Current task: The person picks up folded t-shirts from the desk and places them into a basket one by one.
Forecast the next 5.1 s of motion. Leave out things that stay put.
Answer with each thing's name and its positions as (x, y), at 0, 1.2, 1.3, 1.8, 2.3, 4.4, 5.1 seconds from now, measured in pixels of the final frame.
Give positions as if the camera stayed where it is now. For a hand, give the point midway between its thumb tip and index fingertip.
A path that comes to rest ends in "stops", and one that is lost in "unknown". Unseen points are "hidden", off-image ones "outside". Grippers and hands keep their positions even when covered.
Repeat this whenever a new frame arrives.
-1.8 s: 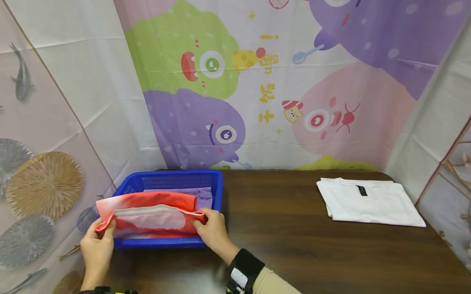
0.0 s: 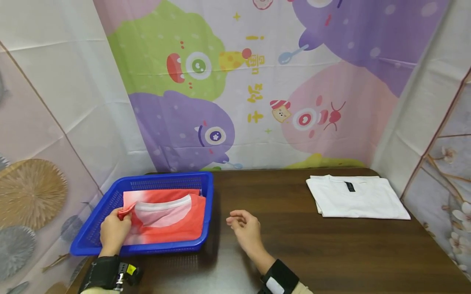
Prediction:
left hand: (129, 209) (117, 210) (117, 211) (139, 208) (203, 199) (320, 204) (323, 208)
right hand: (228, 214) (239, 217) (239, 217) (245, 215) (268, 215) (392, 209) (382, 211)

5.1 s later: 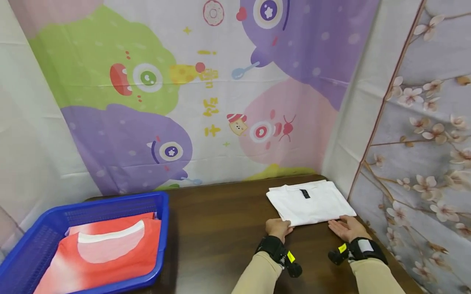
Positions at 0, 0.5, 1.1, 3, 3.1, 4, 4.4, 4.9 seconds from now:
white folded t-shirt: (310, 203) (302, 210) (293, 225) (248, 278) (247, 279) (245, 278) (232, 284) (231, 284)
left hand: (283, 218) (280, 225) (262, 244) (200, 288) (199, 287) (196, 262) (183, 269) (186, 268)
right hand: (333, 214) (327, 214) (319, 229) unknown

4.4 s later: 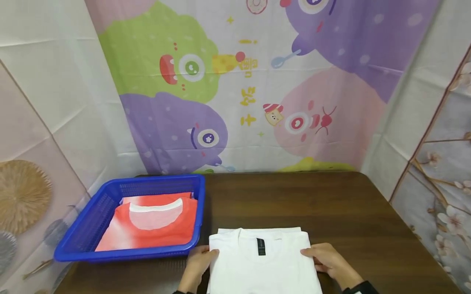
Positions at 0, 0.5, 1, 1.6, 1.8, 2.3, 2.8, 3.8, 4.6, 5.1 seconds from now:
white folded t-shirt: (262, 263) (262, 263) (264, 263) (263, 261) (262, 261) (252, 256) (234, 249) (197, 242) (159, 231) (142, 219)
left hand: (215, 246) (218, 245) (220, 242) (219, 245) (218, 245) (206, 240) (183, 234) (144, 230) (106, 220) (84, 210)
right hand: (295, 248) (293, 246) (294, 242) (295, 243) (296, 243) (292, 242) (277, 234) (245, 224) (218, 216) (203, 208)

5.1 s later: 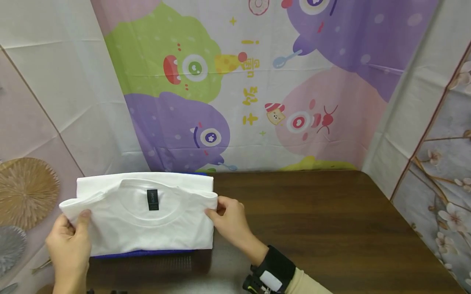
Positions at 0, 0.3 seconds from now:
white folded t-shirt: (147, 215) (138, 210)
left hand: (92, 205) (82, 202)

